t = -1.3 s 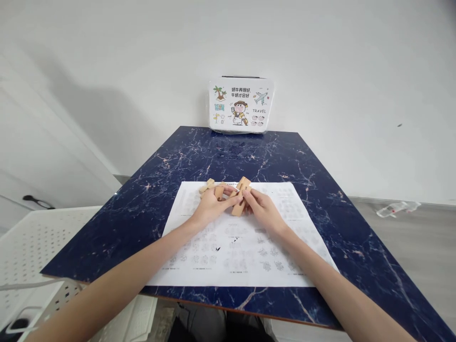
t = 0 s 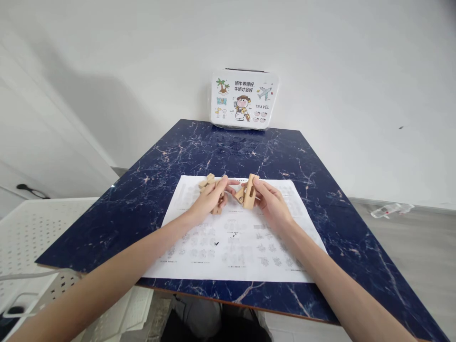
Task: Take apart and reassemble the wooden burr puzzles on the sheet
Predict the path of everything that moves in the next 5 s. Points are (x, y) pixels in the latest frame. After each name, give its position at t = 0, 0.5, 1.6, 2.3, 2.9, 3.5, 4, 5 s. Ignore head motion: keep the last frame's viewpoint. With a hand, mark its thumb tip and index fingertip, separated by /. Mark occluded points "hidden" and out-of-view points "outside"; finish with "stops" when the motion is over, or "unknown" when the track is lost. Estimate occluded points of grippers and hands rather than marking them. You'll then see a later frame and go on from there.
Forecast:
flat-slat wooden cross puzzle: (249, 192) (251, 193) (240, 184) (240, 182) (237, 176) (232, 177) (232, 178) (236, 185)
left hand: (230, 177)/(240, 185) (236, 185)/(240, 196) (239, 193)/(242, 205) (231, 184)/(237, 186) (227, 182)/(233, 180) (228, 185)/(233, 170) (228, 186)/(234, 167) (236, 197)/(247, 178)
right hand: (255, 180)/(245, 187) (257, 179)/(246, 187) (261, 177)/(252, 180) (257, 179)/(254, 181) (257, 179)/(257, 187) (251, 184)/(255, 192) (247, 187)/(239, 193) (242, 190)/(238, 198)

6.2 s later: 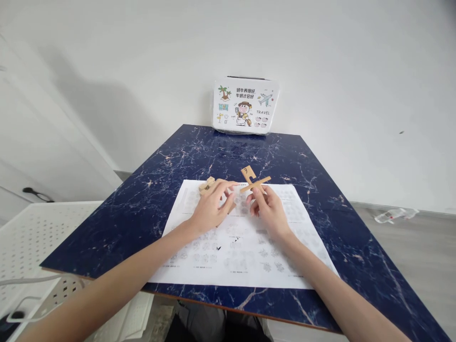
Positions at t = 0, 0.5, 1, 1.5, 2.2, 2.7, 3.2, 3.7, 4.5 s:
flat-slat wooden cross puzzle: (254, 181) (252, 182) (247, 185) (238, 186) (237, 190) stops
left hand: (234, 196)/(239, 187) (236, 208)/(224, 215) (229, 184)/(231, 188) (235, 188)/(238, 177) (231, 187)/(238, 182) (236, 196)/(231, 191) (234, 196)/(230, 184) (242, 203)/(235, 181) (242, 199)/(235, 183)
right hand: (253, 188)/(252, 193) (254, 189)/(252, 193) (251, 194)/(248, 195) (245, 200)/(243, 203) (244, 202)/(242, 204) (245, 201)/(245, 206) (247, 197)/(246, 203) (246, 196)/(242, 201) (248, 192)/(246, 197)

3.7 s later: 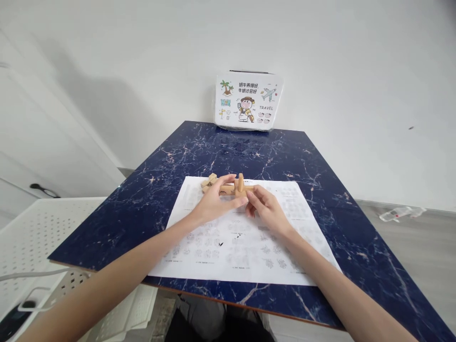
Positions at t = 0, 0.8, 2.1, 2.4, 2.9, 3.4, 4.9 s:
flat-slat wooden cross puzzle: (239, 188) (238, 186) (237, 190) (237, 189) (238, 188) (238, 189) (265, 179)
pale wooden block burr puzzle: (209, 181) (209, 181) (209, 181) (209, 181) (209, 181) (209, 181) (219, 184)
left hand: (243, 199)/(237, 177) (244, 195)/(236, 179) (243, 199)/(237, 183) (244, 199)/(235, 181) (243, 198)/(235, 181) (243, 200)/(236, 182) (229, 191)/(219, 172)
right hand: (247, 192)/(244, 197) (250, 188)/(247, 193) (244, 195)/(245, 205) (244, 195)/(244, 204) (243, 196)/(244, 205) (243, 196)/(245, 207) (277, 175)/(274, 184)

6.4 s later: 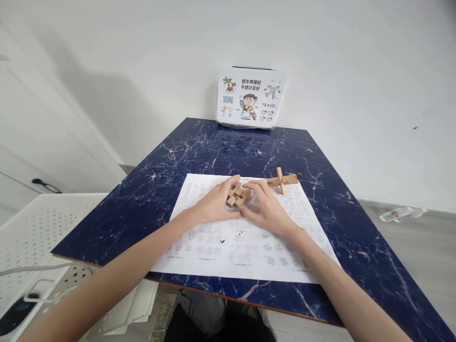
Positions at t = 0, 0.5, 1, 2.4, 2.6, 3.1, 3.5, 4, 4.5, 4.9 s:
pale wooden block burr puzzle: (237, 195) (236, 195) (236, 194) (243, 179) (254, 180) (252, 184) (248, 196) (244, 204) (246, 192) (247, 179)
left hand: (242, 213)/(242, 176) (239, 216)/(242, 181) (237, 207)/(236, 189) (237, 181)/(240, 181) (244, 191)/(249, 188) (243, 186)/(246, 192) (248, 203)/(250, 192) (251, 205)/(247, 201) (246, 192)/(235, 198) (242, 185)/(244, 193)
right hand: (243, 206)/(242, 189) (245, 204)/(244, 188) (243, 205)/(244, 188) (260, 182)/(254, 177) (278, 172)/(261, 178) (268, 174)/(260, 188) (256, 188)/(249, 209) (248, 193)/(247, 212) (255, 184)/(248, 199) (258, 183)/(260, 169)

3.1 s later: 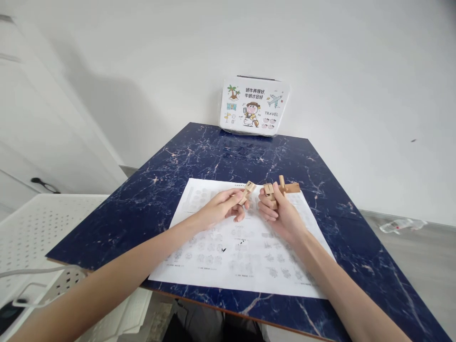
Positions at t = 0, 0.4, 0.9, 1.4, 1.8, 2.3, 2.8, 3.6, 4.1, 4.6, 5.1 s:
pale wooden block burr puzzle: (256, 191) (253, 204) (249, 211) (251, 199) (253, 187) (248, 196) (247, 192) (245, 201) (247, 204) (248, 206) (248, 207)
left hand: (247, 193)/(250, 199) (252, 210)/(253, 199) (255, 212)/(251, 208) (250, 199)/(238, 205) (246, 192)/(247, 200) (253, 206)/(253, 191) (251, 204)/(246, 188) (253, 219)/(252, 191) (250, 219)/(254, 194) (248, 203)/(253, 197) (256, 225)/(254, 196)
right hand: (272, 182)/(264, 195) (261, 195)/(253, 216) (252, 201)/(250, 220) (259, 192)/(251, 206) (262, 191)/(264, 176) (252, 197)/(245, 191) (254, 196)/(248, 195) (255, 192)/(264, 215) (256, 191)/(270, 218) (254, 192)/(264, 219) (255, 192)/(264, 217)

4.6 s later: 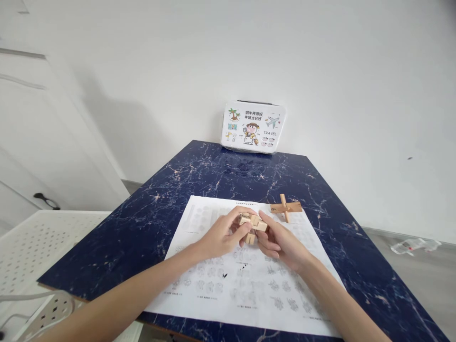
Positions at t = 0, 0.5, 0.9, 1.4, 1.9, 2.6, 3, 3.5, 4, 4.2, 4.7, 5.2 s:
pale wooden block burr puzzle: (252, 227) (252, 228) (225, 196) (231, 199) (234, 198) (244, 211) (244, 211) (245, 214) (248, 218) (246, 215) (246, 221) (257, 209)
left hand: (252, 225)/(257, 218) (262, 249)/(258, 216) (239, 201)/(226, 191) (244, 210)/(232, 192) (245, 212)/(233, 190) (253, 227)/(245, 202) (250, 227)/(244, 202) (251, 230)/(246, 205) (252, 232)/(249, 208) (253, 235)/(247, 204) (252, 242)/(249, 209) (249, 221)/(241, 196)
right hand: (258, 213)/(270, 242) (259, 212)/(269, 239) (251, 222)/(252, 214) (251, 223)/(247, 221) (261, 208)/(256, 211) (258, 211)/(248, 215) (256, 214)/(246, 215) (256, 215)/(243, 211) (252, 221)/(242, 213) (255, 215)/(247, 213) (255, 217)/(263, 242) (260, 207)/(255, 222)

